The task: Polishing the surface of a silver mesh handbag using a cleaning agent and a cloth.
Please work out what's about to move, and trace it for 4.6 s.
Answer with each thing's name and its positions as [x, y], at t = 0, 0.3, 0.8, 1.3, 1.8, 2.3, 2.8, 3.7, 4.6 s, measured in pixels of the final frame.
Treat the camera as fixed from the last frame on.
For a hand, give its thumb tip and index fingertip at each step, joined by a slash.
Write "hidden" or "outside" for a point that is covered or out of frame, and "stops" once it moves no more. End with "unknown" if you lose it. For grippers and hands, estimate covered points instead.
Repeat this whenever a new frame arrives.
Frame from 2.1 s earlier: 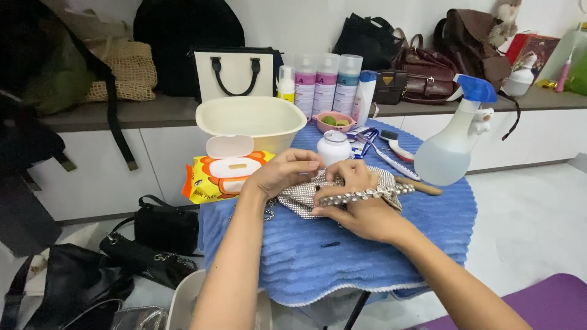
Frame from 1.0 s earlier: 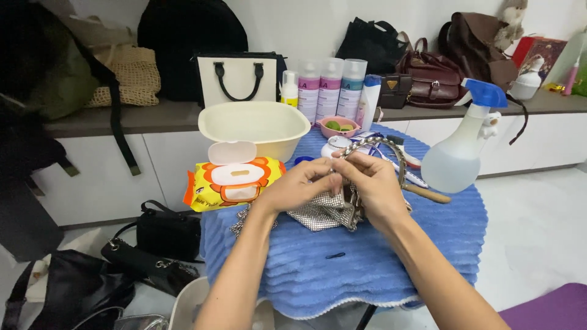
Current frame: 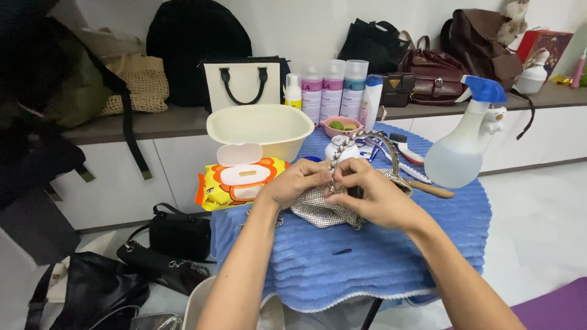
silver mesh handbag: [336, 205] [339, 206] [338, 205] [332, 204] [341, 201] [341, 204] [342, 203] [360, 193] [353, 197]
left hand: [336, 173]/[344, 181] [332, 166]/[337, 186] [331, 176]/[338, 183] [334, 177]/[345, 179] [336, 176]/[342, 154] [340, 193]/[347, 184] [342, 167]/[349, 187] [344, 192]/[348, 191] [347, 190]/[348, 186]
right hand: [326, 203]/[335, 201] [326, 174]/[334, 202] [326, 189]/[333, 206] [332, 184]/[335, 186] [329, 164]/[338, 183] [334, 189]/[340, 185] [337, 177]/[331, 174] [341, 125]/[349, 150] [349, 159]/[346, 146]

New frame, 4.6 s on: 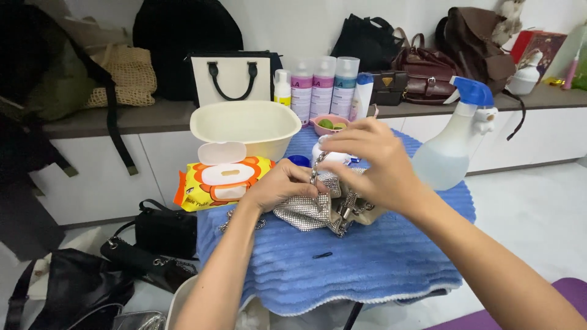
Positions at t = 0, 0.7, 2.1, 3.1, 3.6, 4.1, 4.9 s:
silver mesh handbag: [328, 204] [317, 209] [335, 202] [333, 199] [333, 204] stops
right hand: [323, 165]/[320, 151] [319, 217]/[310, 181] [321, 162]/[327, 157] [336, 183]/[335, 171] [323, 200]/[321, 188] [309, 214]/[307, 203] [317, 199]/[316, 190]

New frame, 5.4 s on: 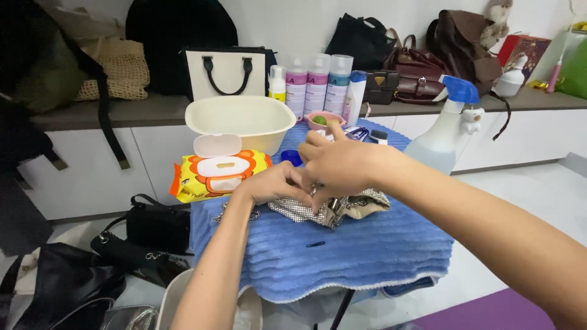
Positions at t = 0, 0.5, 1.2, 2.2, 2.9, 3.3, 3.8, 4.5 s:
silver mesh handbag: [330, 204] [323, 204] [335, 195] [340, 189] [337, 193] [329, 198] [327, 203] [334, 194]
left hand: [314, 206]/[316, 199] [312, 201]/[314, 196] [327, 156]/[336, 168] [322, 165]/[316, 184] [320, 169]/[316, 187] [320, 171]/[316, 190] [321, 176]/[316, 194] [320, 176]/[321, 193]
right hand: [313, 210]/[315, 194] [319, 179]/[316, 180] [336, 159]/[336, 154] [329, 135]/[331, 124] [354, 140]/[356, 139] [336, 172]/[333, 142] [324, 160]/[320, 130] [351, 156]/[369, 98]

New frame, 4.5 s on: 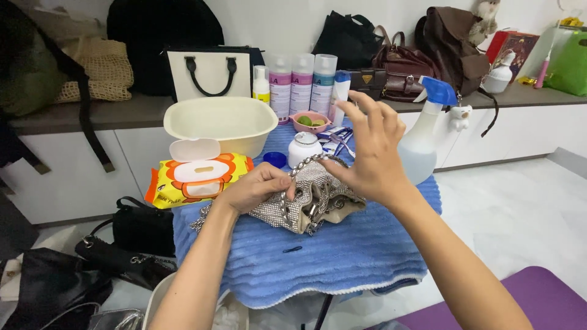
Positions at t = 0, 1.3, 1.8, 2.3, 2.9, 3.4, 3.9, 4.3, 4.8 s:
left hand: [294, 179]/[295, 197] [293, 178]/[291, 199] [294, 180]/[289, 198] [293, 181]/[289, 199] [295, 181]/[289, 201] [293, 182]/[288, 200] [296, 181]/[290, 200] [296, 196]/[293, 201] [296, 197]/[296, 198]
right hand: [324, 159]/[337, 103] [342, 173]/[355, 147] [338, 160]/[340, 161] [285, 208]/[292, 167] [326, 195]/[329, 157] [362, 196]/[347, 169] [336, 170]/[337, 151] [296, 174]/[306, 150] [311, 158]/[326, 131]

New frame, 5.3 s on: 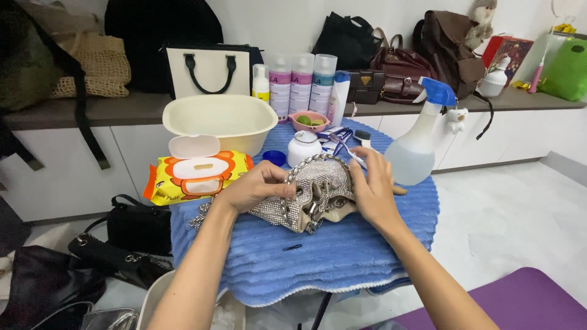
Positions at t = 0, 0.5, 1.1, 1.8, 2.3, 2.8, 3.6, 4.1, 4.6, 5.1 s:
right hand: [353, 162]/[351, 152] [341, 176]/[342, 167] [347, 194]/[350, 190] [343, 178]/[350, 173] [302, 163]/[299, 163] [303, 175]/[304, 158] [304, 164]/[319, 165] [335, 156]/[349, 142] [344, 182]/[349, 182] [328, 162]/[326, 161]

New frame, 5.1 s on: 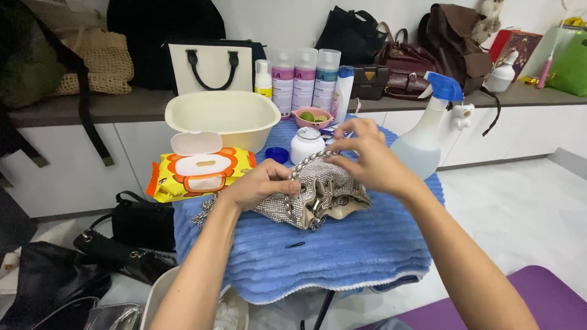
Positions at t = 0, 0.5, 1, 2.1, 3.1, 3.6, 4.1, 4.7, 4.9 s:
left hand: [301, 189]/[298, 195] [301, 190]/[298, 197] [303, 189]/[295, 197] [302, 189]/[295, 197] [301, 196]/[294, 199] [285, 152]/[285, 174] [290, 156]/[292, 176] [299, 182]/[298, 185] [296, 192]/[298, 191]
right hand: [330, 161]/[328, 160] [314, 157]/[305, 160] [315, 163]/[294, 167] [323, 148]/[315, 143] [312, 161]/[308, 157] [284, 204]/[277, 208] [307, 155]/[302, 158] [292, 210]/[298, 197] [282, 217]/[290, 210]

